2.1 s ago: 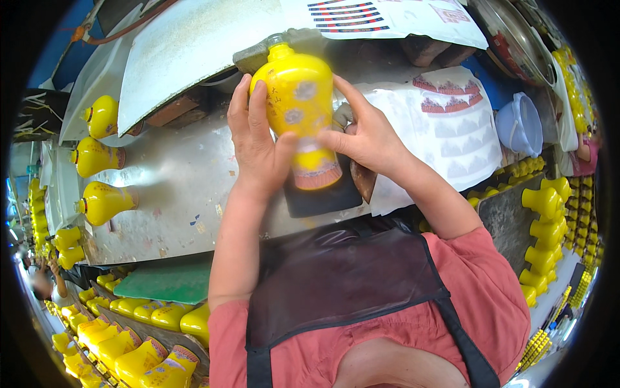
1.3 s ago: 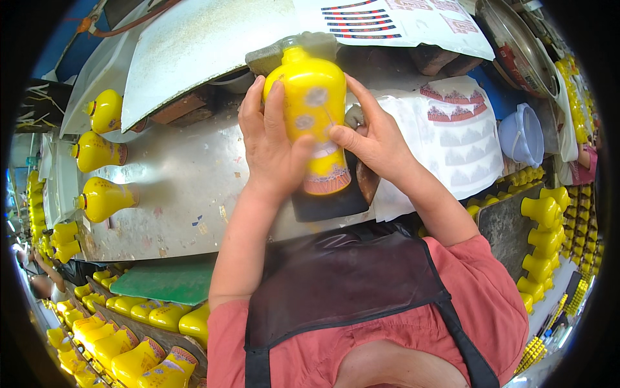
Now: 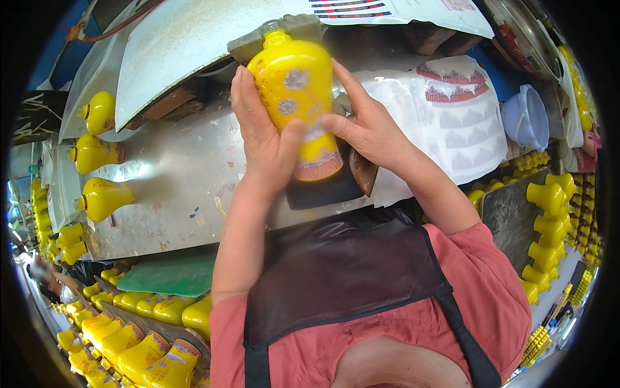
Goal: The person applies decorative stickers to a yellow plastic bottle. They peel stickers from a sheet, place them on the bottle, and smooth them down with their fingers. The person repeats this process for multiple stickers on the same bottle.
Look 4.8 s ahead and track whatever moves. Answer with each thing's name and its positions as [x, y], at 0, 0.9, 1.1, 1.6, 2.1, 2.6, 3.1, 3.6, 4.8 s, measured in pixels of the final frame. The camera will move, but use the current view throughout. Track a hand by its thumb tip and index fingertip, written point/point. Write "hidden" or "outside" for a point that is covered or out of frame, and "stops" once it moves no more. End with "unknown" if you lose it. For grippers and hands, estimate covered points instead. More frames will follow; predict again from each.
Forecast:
flat brown scraper: [362, 172] [363, 171] [363, 171] [354, 85] [336, 151] [344, 85] [367, 151] [354, 113] [343, 121]
right hand: [321, 121]/[333, 66] [322, 122]/[333, 62] [323, 124]/[333, 65] [357, 72]/[344, 54] [349, 168]/[338, 169] [343, 90]/[346, 63] [341, 92]/[339, 60] [308, 78]/[316, 34] [307, 80]/[289, 53]

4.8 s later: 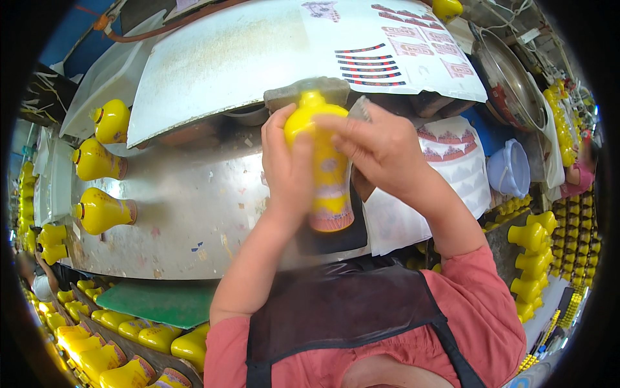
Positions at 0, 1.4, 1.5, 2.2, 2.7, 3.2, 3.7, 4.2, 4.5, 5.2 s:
yellow bottle with floral decals: [325, 158] [321, 154] [321, 155] [318, 155] [316, 155] [313, 154] [314, 153] [314, 156] [315, 156] [320, 153]
flat brown scraper: [361, 181] [325, 191] [335, 170] [368, 217] [362, 223] [354, 220] [347, 178] [343, 108] [352, 139] [340, 185]
left hand: [302, 133]/[292, 112] [280, 129]/[287, 104] [285, 129]/[289, 104] [303, 163]/[265, 124] [324, 169]/[263, 125] [324, 180]/[258, 133] [309, 181]/[256, 140] [315, 186]/[264, 144] [336, 218]/[296, 159] [337, 207]/[298, 157]
right hand: [335, 142]/[323, 115] [344, 214]/[338, 212] [347, 207]/[341, 204] [348, 173]/[348, 159] [330, 184]/[342, 133] [333, 167]/[339, 131] [346, 174]/[349, 155] [342, 130]/[344, 116] [360, 150]/[365, 148] [352, 204]/[346, 204]

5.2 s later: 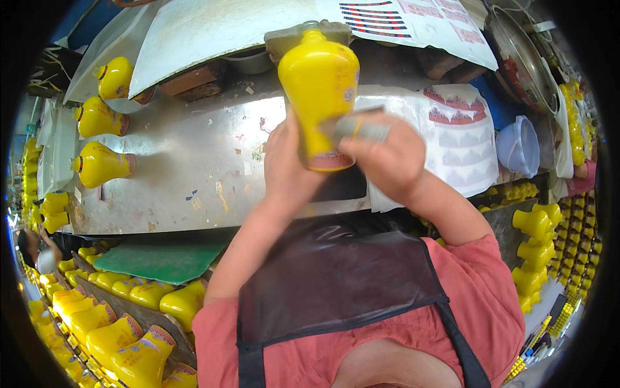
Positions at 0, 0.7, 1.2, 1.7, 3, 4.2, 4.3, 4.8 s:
flat brown scraper: [339, 126] [342, 150] [346, 86] [335, 67] [310, 133] [356, 121] [334, 147] [359, 70]
left hand: [337, 155]/[298, 99] [343, 153]/[285, 104] [343, 144]/[283, 79] [331, 114]/[280, 69] [283, 42]/[295, 41] [279, 73]/[277, 51] [286, 76]/[276, 52] [322, 105]/[267, 69]
right hand: [352, 148]/[345, 144] [360, 149]/[354, 148] [352, 86]/[355, 66] [345, 72]/[344, 53] [338, 140]/[322, 134] [362, 129]/[362, 119] [351, 143]/[351, 136] [353, 79]/[364, 57]

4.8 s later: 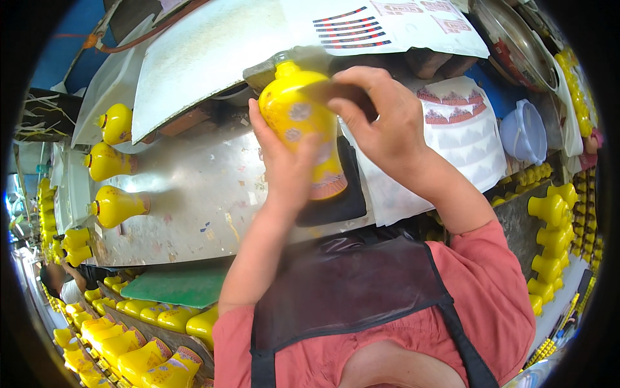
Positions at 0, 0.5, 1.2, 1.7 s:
flat brown scraper: [336, 95] [291, 81] [336, 123] [305, 90]
left hand: [310, 132]/[254, 102] [328, 147]/[260, 105] [338, 189]/[293, 129] [333, 181]/[287, 130]
right hand: [333, 105]/[338, 81] [301, 80]/[301, 67] [338, 126]/[339, 107] [314, 97]/[309, 78]

